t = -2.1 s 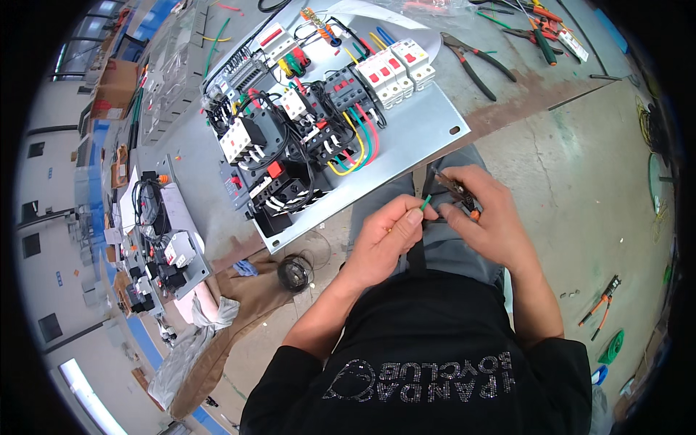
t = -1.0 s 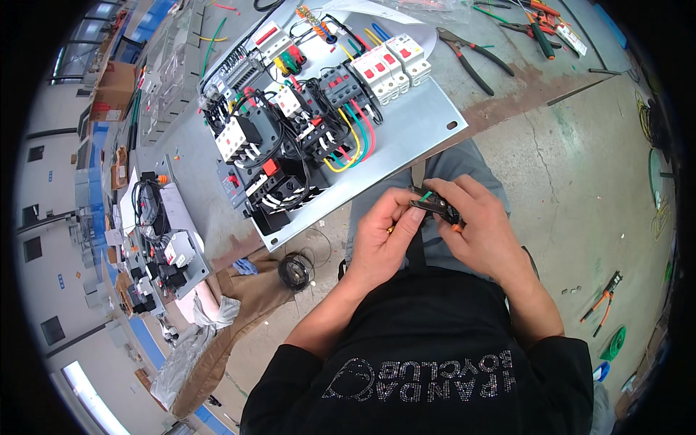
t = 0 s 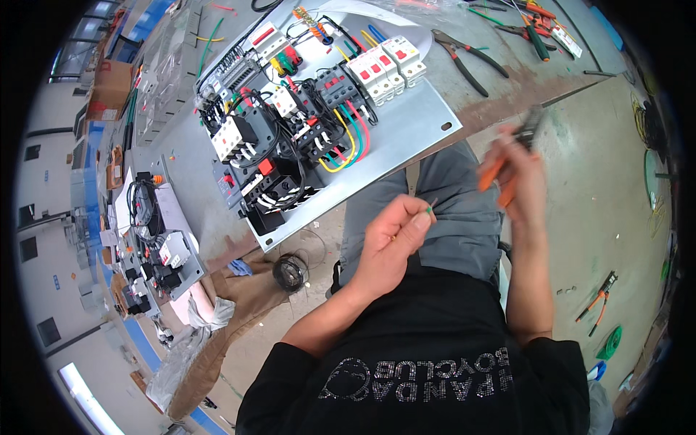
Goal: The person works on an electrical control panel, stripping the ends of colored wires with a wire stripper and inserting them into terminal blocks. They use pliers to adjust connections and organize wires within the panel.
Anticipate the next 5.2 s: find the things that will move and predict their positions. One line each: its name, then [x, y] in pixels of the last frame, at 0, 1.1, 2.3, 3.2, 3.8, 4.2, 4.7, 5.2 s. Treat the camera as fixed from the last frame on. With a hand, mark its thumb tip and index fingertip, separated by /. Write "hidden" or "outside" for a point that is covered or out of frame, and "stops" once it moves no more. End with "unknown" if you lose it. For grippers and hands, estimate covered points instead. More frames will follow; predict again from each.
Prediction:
orange-handled wire stripper: [515, 150] [441, 215] [438, 208] [439, 208] [441, 205] [512, 131] [463, 25] [439, 183]
short green wire: [428, 211] hidden [415, 202] [416, 205] [420, 205] [423, 203] [407, 177] [413, 183]
left hand: [421, 215]/[426, 219] [404, 205]/[408, 215] [412, 215]/[417, 203] [415, 213]/[417, 207] [418, 215]/[422, 214] [415, 209]/[429, 211] [397, 182]/[421, 183] [403, 192]/[421, 185]
right hand: [491, 146]/[482, 140] [434, 220]/[434, 204] [439, 221]/[431, 185] [440, 220]/[431, 186] [445, 214]/[433, 184] [501, 129]/[490, 117] [457, 36]/[461, 18] [443, 197]/[424, 154]

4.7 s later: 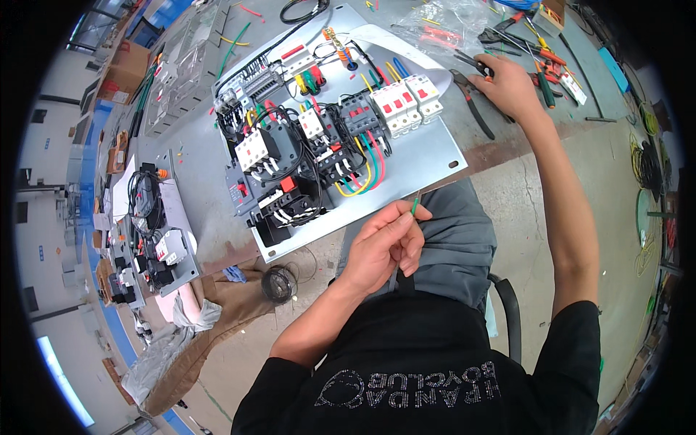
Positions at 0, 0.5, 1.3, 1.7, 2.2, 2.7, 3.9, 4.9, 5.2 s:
orange-handled wire stripper: [481, 67] [443, 217] [441, 229] [440, 228] [439, 229] [444, 225] [481, 78] stops
short green wire: [414, 208] [419, 214] [418, 224] [418, 223] [415, 229] [424, 220] [422, 215] [425, 249] [425, 253]
left hand: [406, 211]/[426, 214] [410, 221]/[426, 216] [411, 233]/[423, 228] [411, 232]/[422, 224] [412, 235]/[425, 229] [416, 226]/[427, 238] [415, 232]/[411, 222] [416, 256]/[418, 247] [414, 258]/[417, 247]
right hand: [473, 77]/[479, 60] [444, 229]/[433, 188] [442, 240]/[430, 198] [441, 240]/[429, 198] [442, 241]/[430, 203] [443, 223]/[435, 193] [439, 214]/[440, 207] [440, 253]/[437, 242] [438, 258]/[434, 246]

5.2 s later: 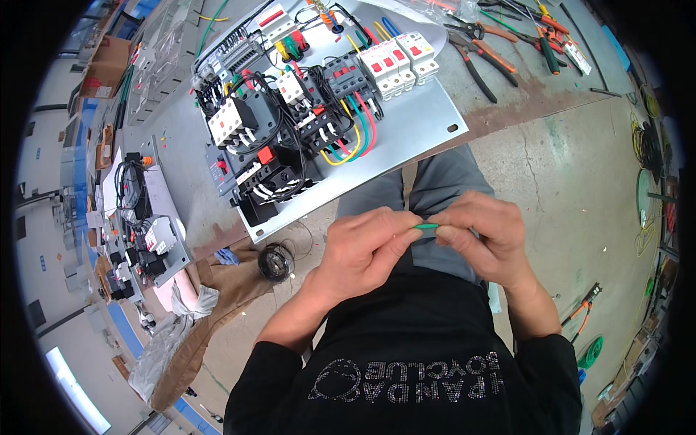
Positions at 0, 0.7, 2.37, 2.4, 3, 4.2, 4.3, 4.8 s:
short green wire: [425, 226] [423, 211] [392, 145] [387, 138] [409, 199] [408, 206] stops
left hand: [413, 232]/[416, 220] [414, 218]/[409, 208] [383, 151]/[378, 155] [381, 147]/[376, 151] [399, 195]/[402, 206] [392, 196]/[402, 211] stops
right hand: [440, 232]/[435, 219] [433, 214]/[442, 204] [406, 151]/[417, 155] [401, 146]/[413, 150] [417, 212]/[426, 196] [419, 221]/[436, 208] [419, 220]/[437, 207] [414, 224]/[440, 207]

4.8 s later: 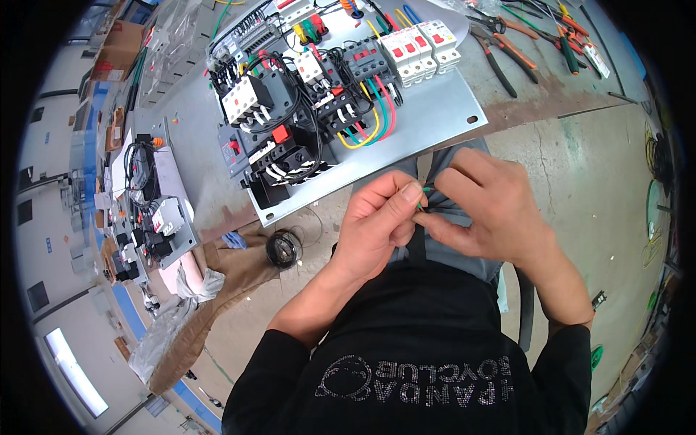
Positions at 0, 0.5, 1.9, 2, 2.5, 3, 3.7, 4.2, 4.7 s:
short green wire: [423, 196] [420, 199] [404, 178] [397, 170] [405, 171] [383, 181] hidden hidden hidden
short yellow wire: hidden hidden hidden hidden [401, 188] [420, 211] [428, 194] [429, 217] [429, 202]
left hand: [410, 185]/[418, 201] [406, 189]/[415, 205] [387, 169]/[402, 182] [382, 164]/[399, 174] [387, 162]/[406, 173] [375, 166]/[381, 161] [410, 203]/[412, 192] [415, 223]/[420, 210] [413, 205]/[410, 198]
right hand: [431, 214]/[458, 197] [430, 216]/[453, 202] [427, 211]/[439, 189] [422, 213]/[434, 196] [402, 198]/[413, 187] [438, 215]/[447, 207] [447, 200]/[448, 185] [448, 223]/[443, 210] [444, 207]/[452, 202]

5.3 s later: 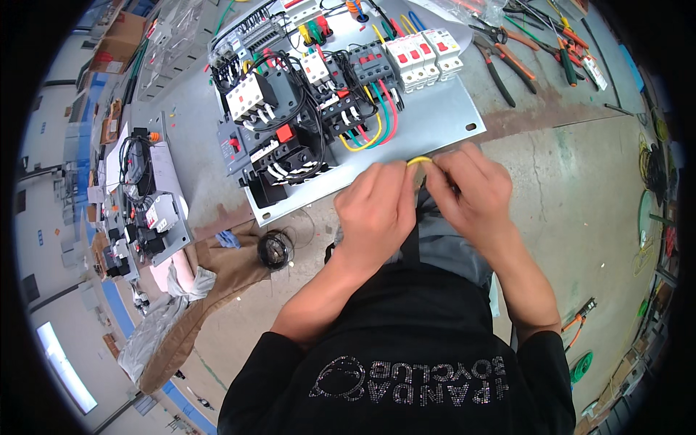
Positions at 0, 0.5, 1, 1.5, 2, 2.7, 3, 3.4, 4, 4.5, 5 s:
short yellow wire: [419, 159] [414, 142] [408, 119] [430, 189] [431, 191] [432, 195] [432, 189] stops
left hand: [407, 166]/[405, 168] [402, 154]/[398, 155] [403, 133]/[394, 147] [424, 188]/[419, 204] [426, 177]/[428, 197] [425, 181]/[427, 198] [426, 178]/[431, 194] [424, 172]/[429, 191] [420, 175]/[427, 189] [424, 178]/[427, 196] [425, 167]/[429, 188]
right hand: [433, 164]/[443, 168] [426, 150]/[434, 151] [419, 135]/[435, 143] [433, 207]/[450, 193] [434, 203]/[460, 190] [436, 206]/[460, 196] [437, 202]/[458, 193] [435, 204]/[448, 184] [431, 194]/[437, 181] [431, 200]/[439, 193] [431, 211]/[436, 166]

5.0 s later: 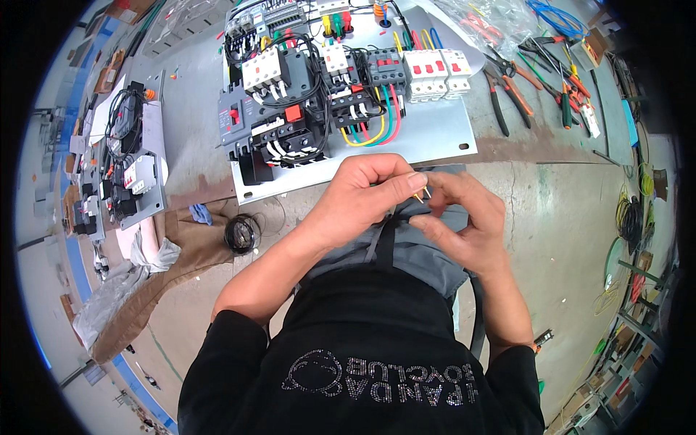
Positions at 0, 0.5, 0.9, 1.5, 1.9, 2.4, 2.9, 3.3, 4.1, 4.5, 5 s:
short yellow wire: [420, 195] [442, 177] [463, 159] [478, 155] [427, 140] [412, 128] [434, 141] [432, 156] [434, 161] [445, 179] [447, 185]
red and black needle-nose pliers: [559, 96] [559, 96] [559, 96] [559, 96] [555, 81] [549, 65] [491, 200] [418, 270] [449, 184] [457, 191] [458, 197]
left hand: [419, 174]/[418, 195] [434, 160]/[438, 184] [454, 147]/[460, 167] [472, 150]/[473, 156] [419, 142]/[426, 145] [400, 132]/[409, 128] [420, 141]/[426, 146] [422, 154]/[424, 163] [422, 159]/[422, 170] [435, 175]/[438, 192] [437, 179]/[435, 204]
right hand: [416, 217]/[429, 176] [437, 196]/[441, 162] [470, 178]/[468, 152] [518, 147]/[522, 129] [560, 101]/[556, 89] [555, 70]/[552, 58] [496, 181]/[469, 154] [405, 292]/[382, 276] [438, 192]/[445, 152] [442, 196]/[445, 155] [444, 202]/[444, 158]

